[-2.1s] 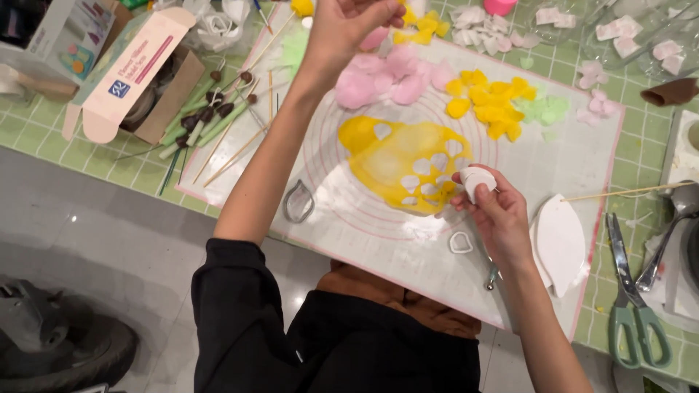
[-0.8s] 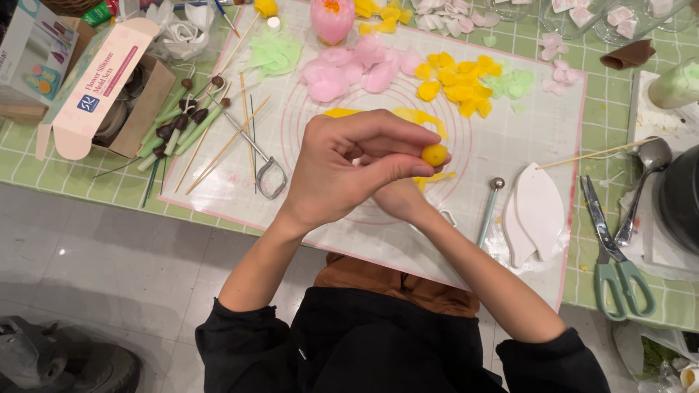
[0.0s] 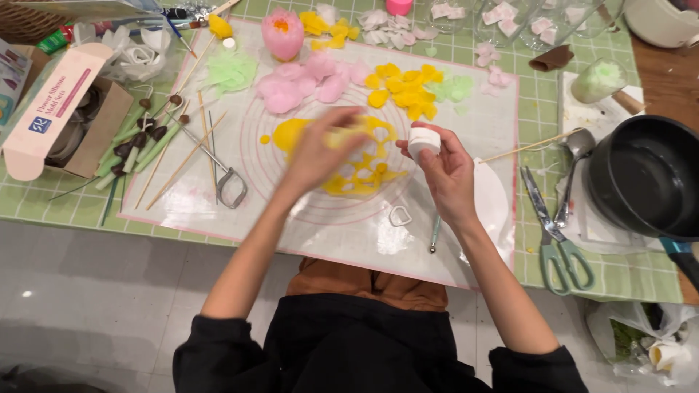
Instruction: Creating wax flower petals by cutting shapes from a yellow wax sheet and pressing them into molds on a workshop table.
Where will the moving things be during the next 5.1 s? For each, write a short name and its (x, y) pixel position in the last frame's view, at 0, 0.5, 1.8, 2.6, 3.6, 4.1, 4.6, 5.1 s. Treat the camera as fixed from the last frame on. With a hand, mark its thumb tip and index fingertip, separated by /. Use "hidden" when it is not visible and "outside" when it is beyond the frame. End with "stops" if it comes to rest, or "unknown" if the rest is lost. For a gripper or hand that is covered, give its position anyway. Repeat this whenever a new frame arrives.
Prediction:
white silicone petal mold, hollow half: (424, 147) (441, 127) (434, 119) hidden (460, 118) (447, 126) (445, 128) (488, 119)
white silicone petal mold, lid half: (424, 136) (439, 122) (433, 114) (418, 115) (441, 155) (443, 152) (444, 148) (446, 145)
yellow wax petal: hidden hidden hidden hidden (459, 119) (442, 124) (438, 123) (382, 95)
left hand: (365, 139)/(360, 113) (438, 118)/(445, 110) (437, 119)/(436, 108) (424, 115)/(426, 111) (437, 149)/(441, 132) (440, 127)/(444, 113) (440, 132)/(434, 123) (383, 88)/(381, 88)
right hand: (423, 150)/(420, 125) (440, 125)/(441, 112) (448, 119)/(434, 109) (439, 114)/(426, 109) (481, 117)/(460, 109) (458, 123)/(446, 120) (452, 126)/(446, 121) (505, 117)/(488, 102)

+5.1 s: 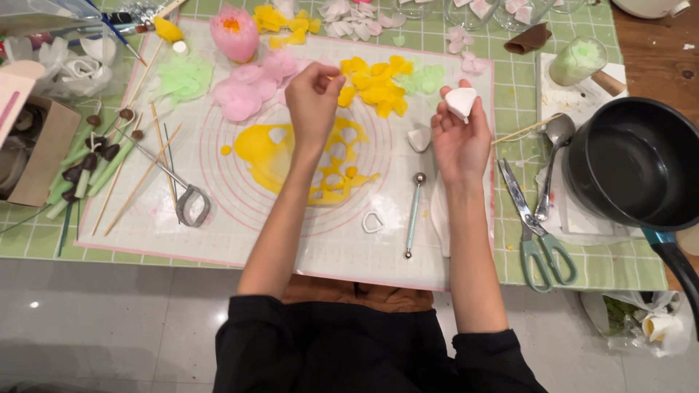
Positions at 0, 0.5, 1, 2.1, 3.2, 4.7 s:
white silicone petal mold, hollow half: (461, 103) (459, 114) (405, 126) hidden hidden hidden
small white petal cutter: (372, 223) (368, 222) hidden (251, 131) stops
left hand: (342, 76)/(341, 76) (389, 193)/(391, 179) (272, 155)/(265, 132) (255, 138)/(251, 122) (266, 137)/(258, 132) (263, 136)/(250, 123)
right hand: (479, 99)/(460, 83) (475, 99)/(470, 87) (400, 101)/(396, 98) (268, 138)/(259, 120) (261, 140)/(268, 127) (276, 148)/(270, 124)

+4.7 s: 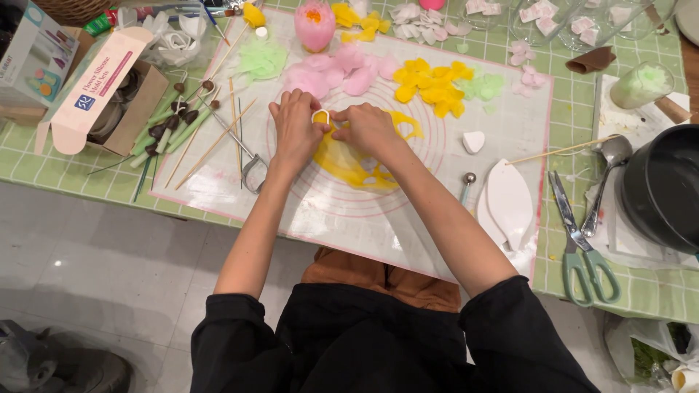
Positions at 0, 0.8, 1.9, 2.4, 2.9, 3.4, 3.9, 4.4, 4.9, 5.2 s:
white silicone petal mold, hollow half: hidden hidden hidden hidden (477, 187) (480, 179) (549, 162) outside outside (654, 18)
small white petal cutter: (320, 118) (379, 121) (436, 192) (441, 206) stops
yellow wax petal: (320, 118) hidden (467, 194) (476, 181) (477, 173) (475, 180) (539, 162) outside (693, 36) (637, 25)
left hand: (326, 125)/(318, 111) (372, 124)/(374, 110) (443, 189)/(454, 185) (463, 183)/(464, 177) (465, 171)/(460, 169) (473, 173)/(464, 171) (526, 160)/(522, 147) outside (653, 47)/(653, 43) (603, 33)/(604, 33)
right hand: (335, 138)/(333, 116) (380, 140)/(376, 107) (473, 206)/(467, 203) (477, 193)/(467, 190) (494, 181)/(469, 165) (493, 181)/(474, 162) (539, 169)/(533, 144) outside outside outside

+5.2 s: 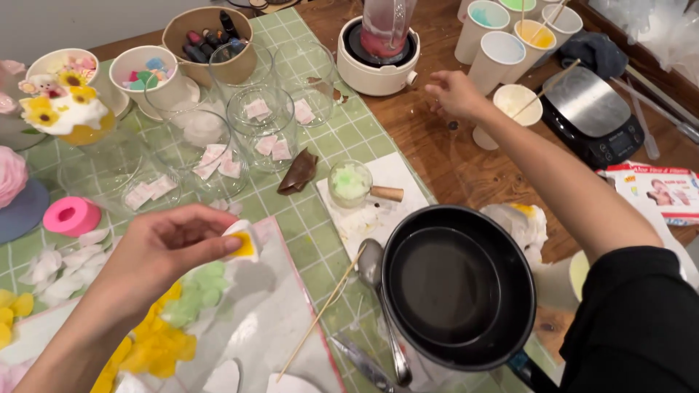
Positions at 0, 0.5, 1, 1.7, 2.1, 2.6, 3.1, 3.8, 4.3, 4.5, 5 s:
white silicone petal mold, hollow half: (242, 241) (236, 218) (230, 213) (292, 214) (305, 281) (310, 296) stops
yellow wax petal: (241, 243) (236, 220) (231, 214) (292, 215) (305, 281) (310, 295) stops
wood-handled glass cup of green wax: (349, 183) (349, 183) (349, 183) (354, 176) (364, 159) (480, 98) (494, 90) (434, 58) (398, 39) (398, 39) hidden
tall clear pitcher of pink wax: (387, 24) (387, 24) (387, 24) (387, 24) (387, 24) (410, 28) outside (433, 44) (378, 164) (373, 169) (377, 225)
left hand: (230, 244)/(239, 230) (227, 240)/(236, 226) (238, 232)/(241, 220) (305, 200)/(306, 187) (310, 278)/(311, 256) (411, 44)/(399, 42) (419, 25)/(411, 37) (391, 87)/(389, 106) (355, 197)/(354, 206) (356, 201)/(354, 209) (294, 238)/(294, 228)
right hand: (427, 87)/(430, 78) (419, 83)/(423, 89) (416, 93)/(432, 88) (389, 193)/(393, 200) (399, 174)/(402, 183) (509, 119)/(506, 137) (516, 113)/(512, 133) (423, 67)/(429, 71) (440, 45)/(449, 52) (462, 71)/(464, 66) (404, 239)/(398, 225)

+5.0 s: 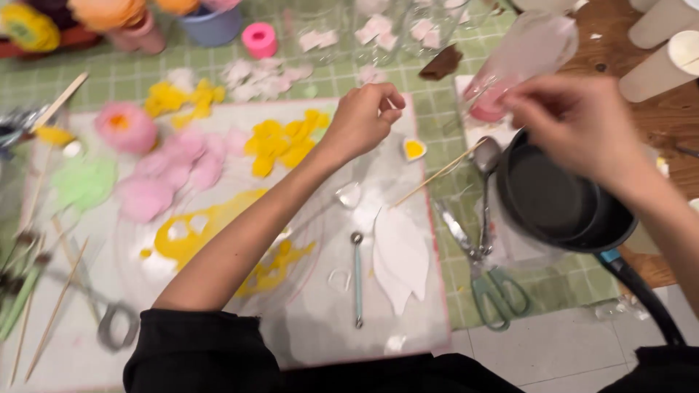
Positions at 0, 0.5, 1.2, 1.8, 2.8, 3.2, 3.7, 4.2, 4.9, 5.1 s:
white silicone petal mold, hollow half: (413, 148) (423, 110) (369, 146) (313, 189) (318, 194) (315, 198) (315, 203) (315, 206) (314, 205) (315, 200)
white silicone petal mold, lid half: (348, 195) (348, 195) (326, 194) (307, 192) (318, 191) (316, 195) (315, 201) (312, 203) (308, 204) (280, 206)
yellow wax petal: (413, 148) (423, 110) (369, 145) hidden hidden hidden hidden hidden hidden (314, 200)
left hand: (396, 113)/(397, 106) (226, 200)/(228, 191) (320, 219)/(338, 186) (318, 205)/(290, 182) (311, 190)/(314, 177) (306, 190)/(313, 185) (303, 197)/(312, 186) (308, 193)/(314, 190) (314, 226)/(297, 192) (297, 225)/(287, 196)
right hand: (513, 105)/(508, 97) (415, 128)/(431, 115) (385, 141)/(383, 130) (338, 176)/(309, 171) (321, 197)/(311, 180) (317, 198)/(312, 185) (315, 205)/(312, 186) (309, 210)/(308, 193) (333, 194)/(310, 184) (330, 197)/(311, 182)

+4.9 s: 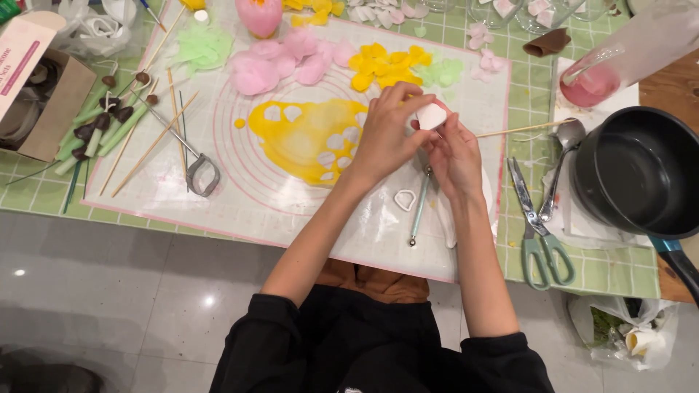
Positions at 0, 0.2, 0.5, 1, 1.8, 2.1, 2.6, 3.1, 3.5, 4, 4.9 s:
white silicone petal mold, hollow half: (430, 121) (434, 116) (444, 116) (434, 128) (432, 127) (427, 123) (443, 116) (450, 110) (441, 131) hidden hidden
white silicone petal mold, lid half: (431, 115) (413, 104) (403, 168) stops
small white petal cutter: (404, 200) (404, 200) (404, 200) (404, 200) (404, 200) (404, 200) (404, 200) (352, 160) (306, 125) (276, 123) (281, 125)
left hand: (430, 136)/(432, 97) (421, 126)/(416, 100) (410, 176)/(409, 139) (429, 133)/(428, 112) (425, 128)/(425, 118) (415, 122)/(413, 121) (399, 91)/(385, 82) (407, 207)/(405, 187) (308, 140)/(299, 111) (276, 138)/(265, 111) (280, 132)/(267, 122)
right hand: (455, 115)/(431, 103) (452, 116)/(433, 102) (467, 116)/(443, 102) (453, 123)/(436, 124) (440, 126)/(433, 117) (435, 124)/(430, 111) (462, 115)/(452, 101) (471, 106)/(455, 92) (454, 104)/(442, 118) (293, 130)/(290, 116) (286, 130)/(288, 121)

